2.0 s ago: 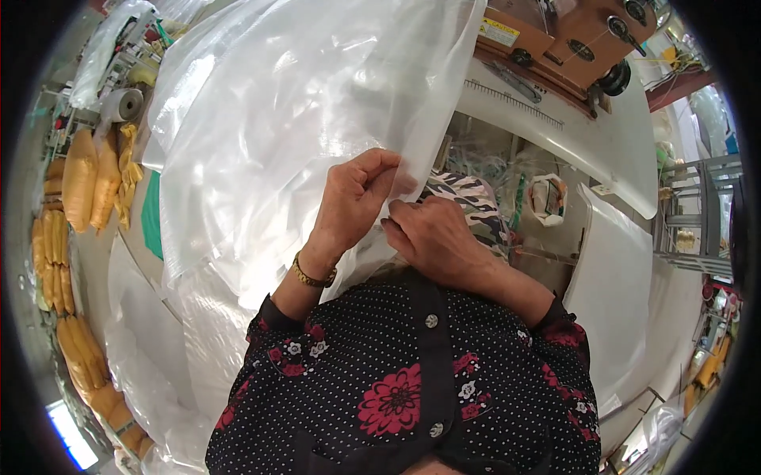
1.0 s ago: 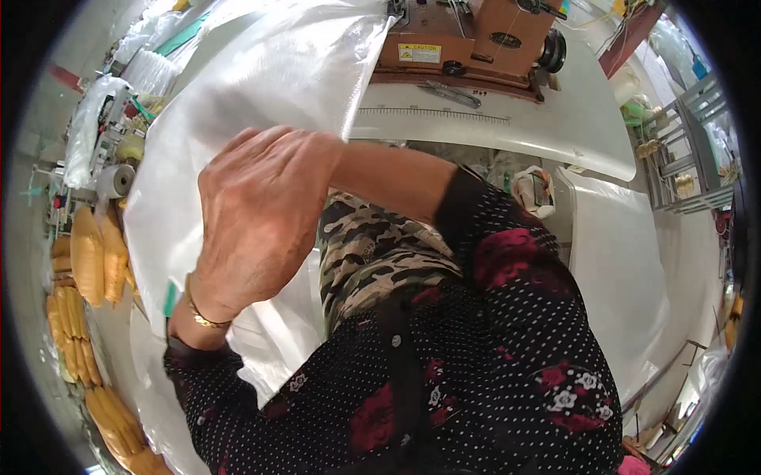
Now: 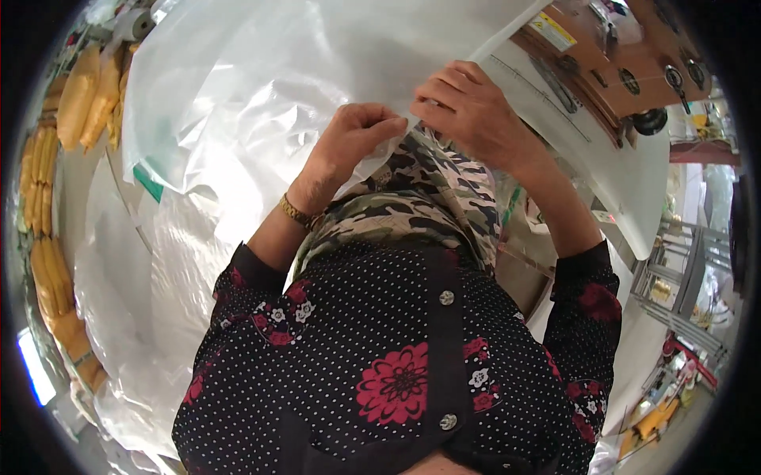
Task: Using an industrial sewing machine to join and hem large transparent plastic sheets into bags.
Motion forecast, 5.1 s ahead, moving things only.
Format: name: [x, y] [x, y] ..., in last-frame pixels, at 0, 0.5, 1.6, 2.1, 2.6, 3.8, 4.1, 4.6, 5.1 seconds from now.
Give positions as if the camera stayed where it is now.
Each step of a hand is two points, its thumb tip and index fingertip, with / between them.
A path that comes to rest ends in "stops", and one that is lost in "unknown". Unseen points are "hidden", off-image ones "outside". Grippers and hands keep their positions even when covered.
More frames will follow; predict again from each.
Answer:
large transparent plastic bag sheet: [291, 77] [296, 93] [345, 29] [352, 0] [354, 6] outside outside outside outside
left hand: [401, 125]/[397, 136] [402, 133]/[415, 96] [443, 130]/[457, 116] [489, 44]/[501, 37] [492, 54]/[512, 37] [526, 19]/[530, 14] [529, 18]/[530, 11] [533, 15]/[532, 8] outside
right hand: [433, 117]/[424, 109] [436, 115]/[430, 106] [520, 28]/[526, 20] [524, 28]/[528, 11] [536, 24]/[539, 2] stops

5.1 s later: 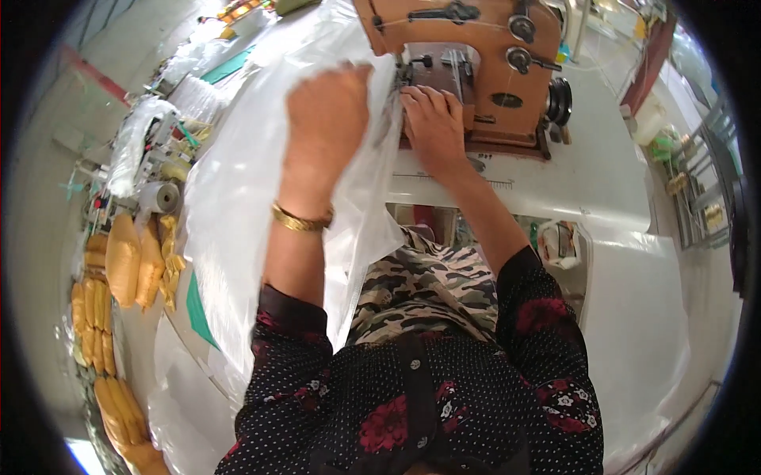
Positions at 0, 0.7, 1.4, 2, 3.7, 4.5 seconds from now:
large transparent plastic bag sheet: [268, 196] [297, 183] [314, 186] [321, 189] [278, 243] [277, 245]
left hand: [345, 83]/[349, 82] [287, 135]/[269, 133] [261, 172]/[255, 179] [259, 169]/[253, 169] [331, 315]/[316, 293] [314, 255]/[305, 238]
right hand: [406, 118]/[401, 98] [412, 122]/[403, 103] outside outside [321, 207]/[321, 219] [287, 209]/[276, 207]

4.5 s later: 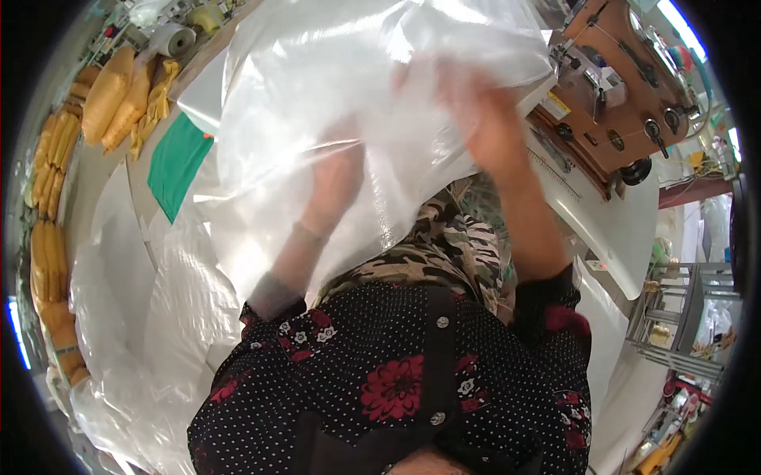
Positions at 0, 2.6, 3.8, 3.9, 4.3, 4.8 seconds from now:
large transparent plastic bag sheet: [357, 119] [364, 66] [400, 83] [390, 84] [389, 84] [383, 91]
left hand: [367, 151]/[364, 130] [335, 113]/[341, 102] [487, 128]/[478, 133] [470, 143]/[459, 145] [462, 145]/[451, 142] [482, 148]/[473, 151]
right hand: [456, 92]/[431, 81] [449, 234]/[448, 227] [428, 244]/[440, 235] [428, 242]/[439, 233] [412, 234]/[425, 219] [455, 191]/[462, 192]

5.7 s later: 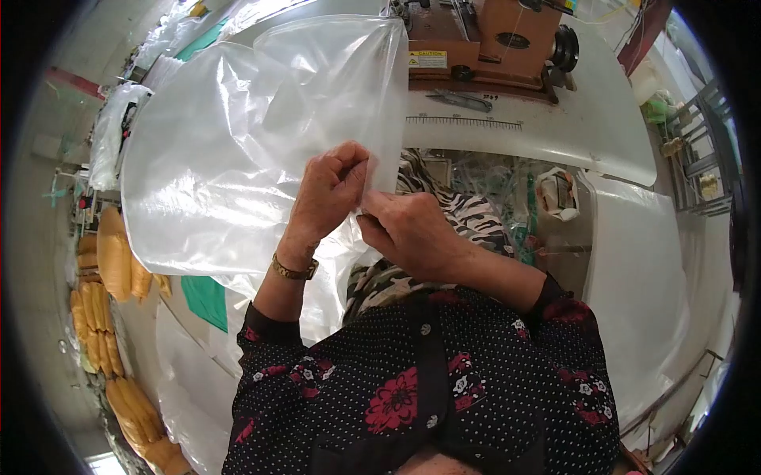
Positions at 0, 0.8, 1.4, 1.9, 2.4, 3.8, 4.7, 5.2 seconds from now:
large transparent plastic bag sheet: [262, 160] [276, 155] [248, 150] [250, 156] [241, 163] [242, 206] [236, 209] [255, 206]
left hand: [369, 162]/[371, 171] [292, 113]/[291, 110] [337, 183]/[342, 166] [333, 173]/[335, 161] [324, 157]/[323, 150] [317, 144]/[314, 145] [286, 99]/[286, 89] [347, 163]/[356, 124]
right hand: [365, 223]/[381, 219] [279, 151]/[280, 156] [308, 194]/[307, 191] [361, 166]/[368, 162] [394, 44]/[382, 35] [401, 31]/[386, 26] [394, 32]/[394, 20] [401, 33]/[401, 30]

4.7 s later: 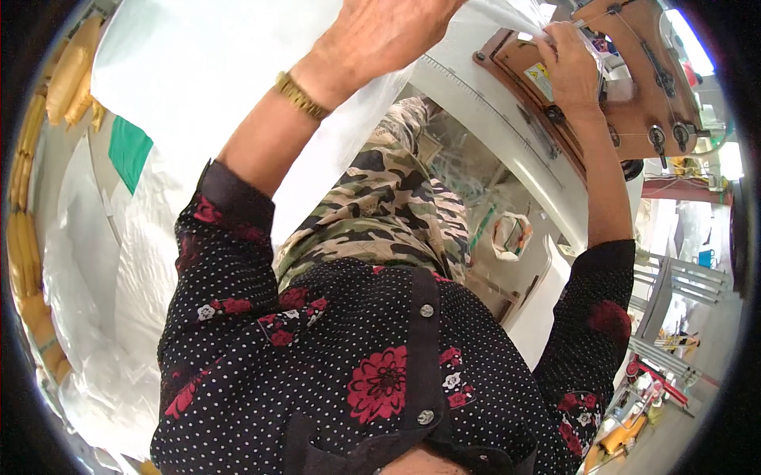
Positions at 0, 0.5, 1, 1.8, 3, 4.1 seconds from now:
large transparent plastic bag sheet: [250, 65] [276, 74] [266, 90] [270, 70] [284, 93] [306, 38]
left hand: [440, 3]/outside [422, 104]/[470, 82] [450, 90]/[462, 67] [464, 84]/[462, 79] [492, 125]/[504, 108] [453, 126]/[470, 108]
right hand: [541, 39]/[549, 33] [551, 49]/[548, 45] [545, 43]/[545, 37] [548, 56]/[540, 39] [548, 54]/[543, 44] [523, 57]/[538, 46]

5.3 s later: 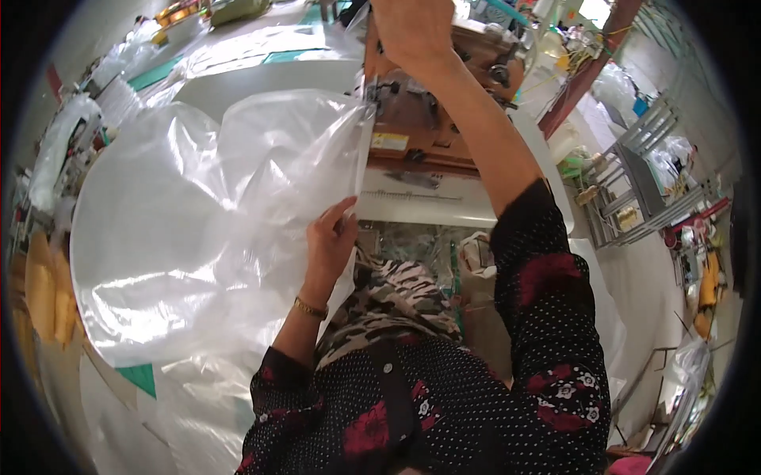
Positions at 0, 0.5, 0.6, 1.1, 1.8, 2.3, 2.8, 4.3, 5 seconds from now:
large transparent plastic bag sheet: [220, 220] [217, 237] [217, 236] [232, 209] [226, 203] [220, 202] [248, 203] [239, 219] [237, 278]
left hand: [352, 221]/[352, 201] [363, 220]/[367, 199] [365, 218]/[368, 199] [357, 194]/[362, 176] [348, 149]/[344, 126] [254, 182]/[243, 164] [254, 184]/[247, 162] [276, 258]/[277, 259] [335, 295]/[334, 287]
right hand: outside [353, 147]/[355, 164] [354, 150]/[354, 165] [359, 155]/[355, 171] [354, 150]/[345, 159] [309, 250]/[292, 258] [358, 293]/[355, 299] [347, 282]/[347, 276] [337, 338]/[340, 331]

